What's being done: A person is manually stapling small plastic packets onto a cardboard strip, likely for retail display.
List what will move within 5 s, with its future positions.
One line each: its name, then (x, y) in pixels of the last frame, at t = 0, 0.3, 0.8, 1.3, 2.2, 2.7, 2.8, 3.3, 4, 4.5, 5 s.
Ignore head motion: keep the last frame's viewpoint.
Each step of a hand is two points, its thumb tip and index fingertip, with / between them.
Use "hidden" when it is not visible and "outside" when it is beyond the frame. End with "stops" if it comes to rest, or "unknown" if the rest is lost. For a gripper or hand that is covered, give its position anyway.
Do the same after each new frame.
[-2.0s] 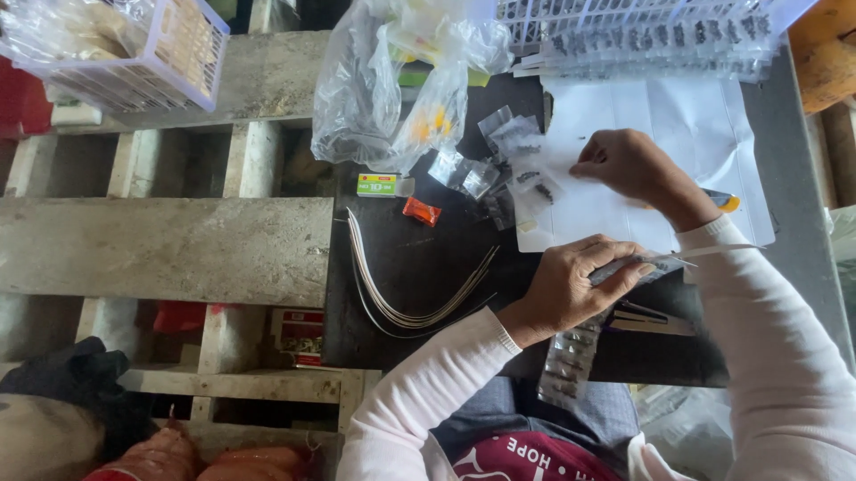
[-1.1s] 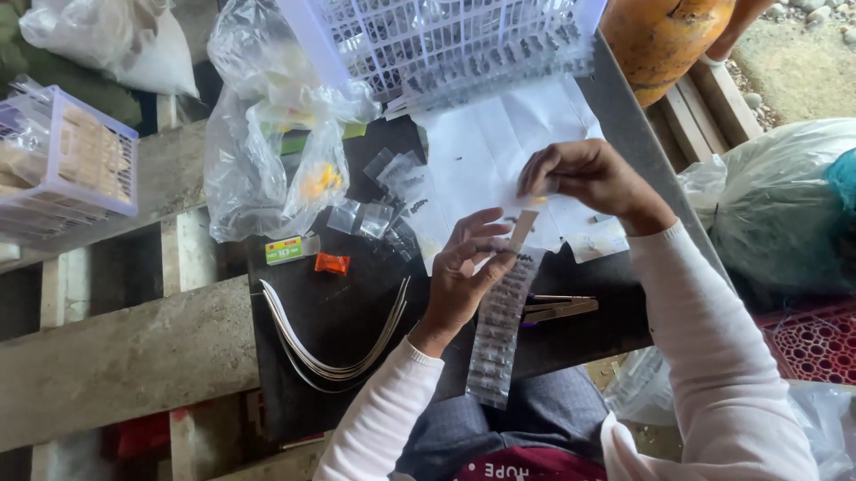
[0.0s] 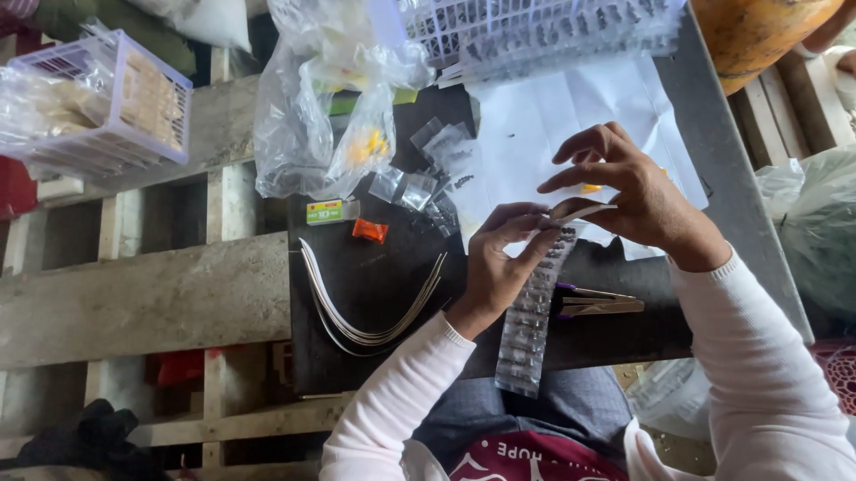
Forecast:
small clear packet of dark bits: (581, 168) (573, 181) (562, 200) (545, 203) (533, 210) (536, 209) (537, 208) (537, 208) (534, 207) (529, 206) hidden
yellow and metal stapler: (607, 182) (607, 182) (607, 182) (607, 182) (607, 182) hidden hidden hidden hidden (605, 156) (590, 191)
left hand: (562, 232)/(555, 222) (553, 237)/(552, 215) (530, 217)/(532, 207) (534, 222)/(537, 213) (531, 212)/(525, 204) (526, 215)/(528, 206) (525, 215)/(527, 206) (526, 217)/(528, 205) (525, 217)/(526, 205) (519, 214)/(522, 203) (534, 222)/(532, 207)
right hand: (554, 219)/(546, 190) (554, 207)/(544, 200) (570, 188)/(565, 185) (546, 193)/(553, 190) (537, 199)/(541, 190) (555, 188)/(549, 192) (554, 197)/(549, 197) (550, 200)/(552, 203) (573, 179)/(563, 173) (588, 177)/(589, 152) (569, 218)/(559, 179)

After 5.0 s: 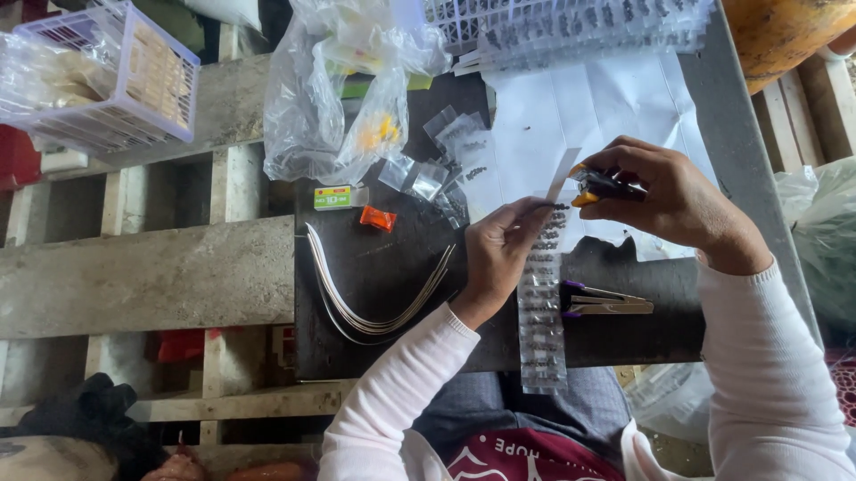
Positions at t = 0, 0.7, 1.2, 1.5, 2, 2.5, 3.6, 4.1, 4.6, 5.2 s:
cardboard strip with stapled packets: (540, 287) (539, 290) (537, 290) (536, 289) (536, 289) (543, 295) (529, 301) (525, 290) (512, 287) (509, 312)
yellow and metal stapler: (609, 188) (592, 209) (584, 209) (580, 207) (577, 205) (581, 202) (571, 213) (620, 168) (628, 193) (628, 193)
left hand: (549, 218)/(548, 202) (553, 221)/(553, 203) (549, 220)/(548, 203) (546, 220)/(546, 202) (544, 219)/(546, 200) (546, 213)/(548, 199) (542, 213)/(540, 201) (524, 205)/(524, 190) (505, 196)/(505, 195) (474, 234)/(475, 228)
right hand: (585, 215)/(577, 174) (571, 233)/(555, 195) (566, 225)/(550, 201) (560, 225)/(549, 197) (559, 220)/(547, 198) (549, 217)/(555, 200) (535, 235)/(543, 206) (602, 188)/(613, 159) (609, 198)/(618, 168) (559, 359)/(560, 327)

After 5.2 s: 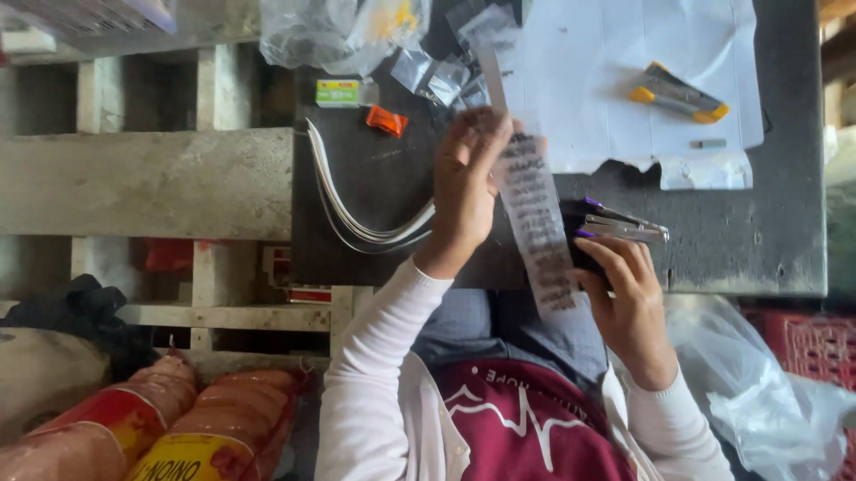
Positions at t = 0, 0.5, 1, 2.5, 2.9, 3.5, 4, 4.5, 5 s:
cardboard strip with stapled packets: (534, 214) (524, 223) (516, 226) (562, 229) (560, 230) (558, 240) stops
left hand: (509, 121)/(509, 118) (475, 129)/(490, 127) (475, 169)/(478, 160) (497, 276)/(484, 234) (525, 276)/(509, 232) (537, 288)/(528, 238) (568, 293)/(562, 238) (591, 300)/(593, 242) (591, 292)/(598, 239)
right hand: (574, 271)/(581, 238) (540, 287)/(570, 234) (557, 299)/(556, 276) unknown

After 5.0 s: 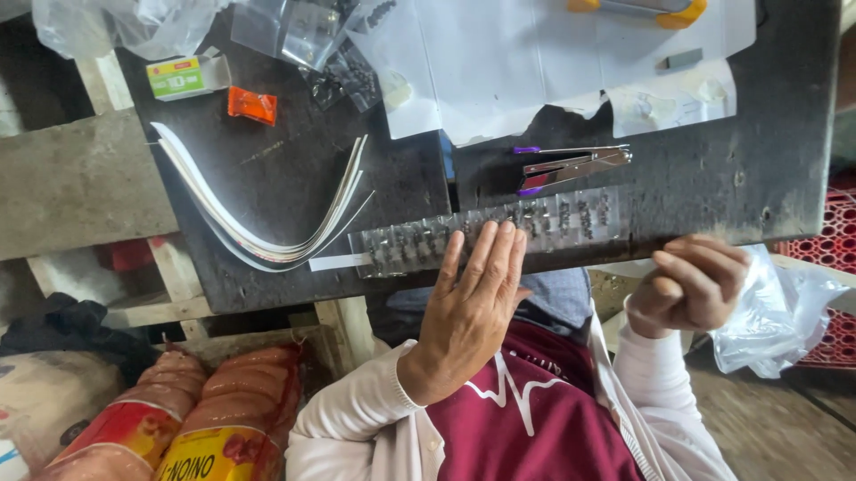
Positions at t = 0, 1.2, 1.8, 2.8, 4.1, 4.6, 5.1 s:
cardboard strip with stapled packets: (479, 231) (468, 241) (474, 237) (459, 247) outside outside outside
left hand: (531, 286)/(525, 235) (507, 286)/(515, 244) (514, 280)/(519, 240) (503, 294)/(513, 254) outside outside outside
right hand: (666, 289)/(661, 257) (525, 301)/(546, 262) (499, 307)/(530, 235) (537, 289)/(587, 224) outside unknown

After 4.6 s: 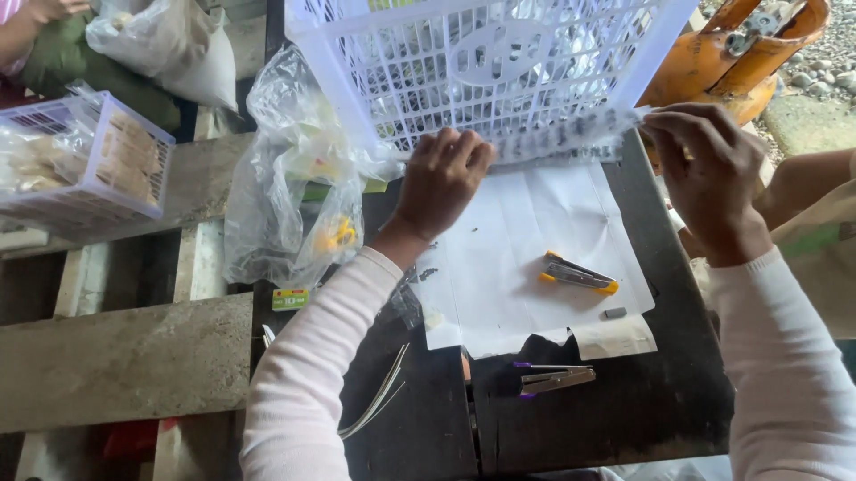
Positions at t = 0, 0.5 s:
right hand: (637, 122)/(646, 120) (603, 129)/(600, 133)

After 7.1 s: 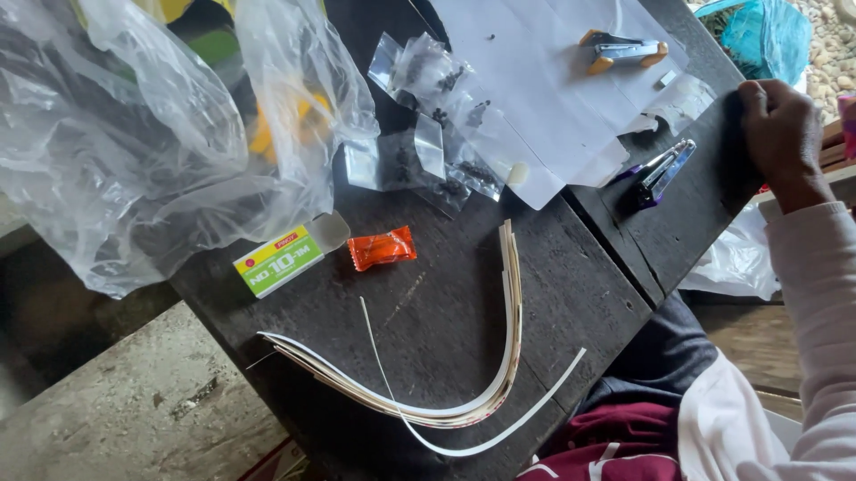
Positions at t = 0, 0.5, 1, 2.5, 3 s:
right hand: (747, 84)/(745, 86) (757, 84)/(751, 91) (846, 85)/outside outside outside

